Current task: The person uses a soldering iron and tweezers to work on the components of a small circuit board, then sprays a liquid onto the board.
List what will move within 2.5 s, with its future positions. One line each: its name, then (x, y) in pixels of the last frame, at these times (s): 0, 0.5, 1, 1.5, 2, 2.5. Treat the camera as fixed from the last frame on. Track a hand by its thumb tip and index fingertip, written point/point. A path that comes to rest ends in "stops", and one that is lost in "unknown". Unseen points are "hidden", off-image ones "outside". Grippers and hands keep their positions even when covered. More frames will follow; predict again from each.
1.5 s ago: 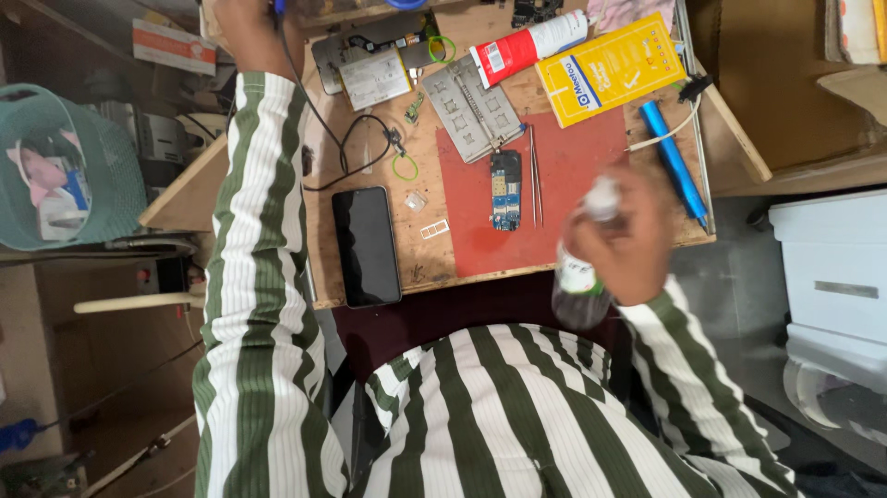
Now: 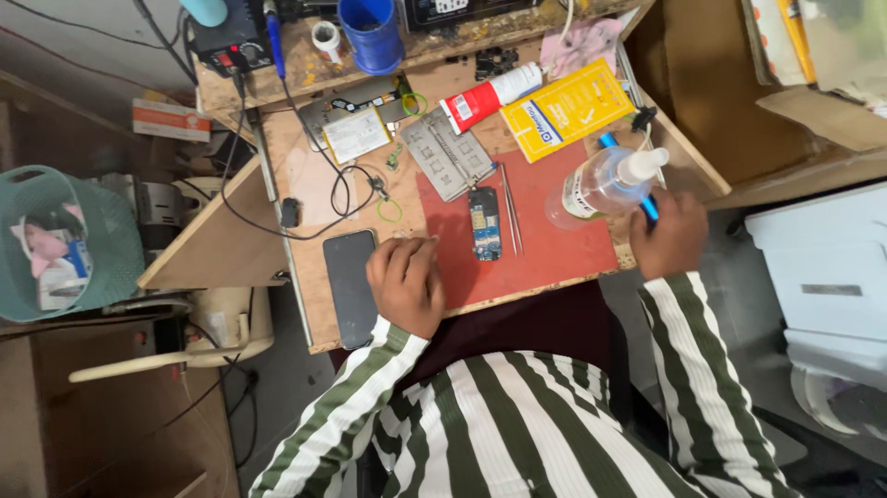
black brush with green rubber band: (644, 123) (644, 123) (644, 123) (642, 108) (668, 76) (678, 58)
left hand: (430, 265)/(433, 240) (413, 270)/(415, 250) stops
right hand: (640, 213)/(655, 189) (629, 197)/(639, 191) (655, 136)/(673, 140) (645, 110)/(652, 101) (674, 82)/(688, 75) (705, 37)/(711, 36)

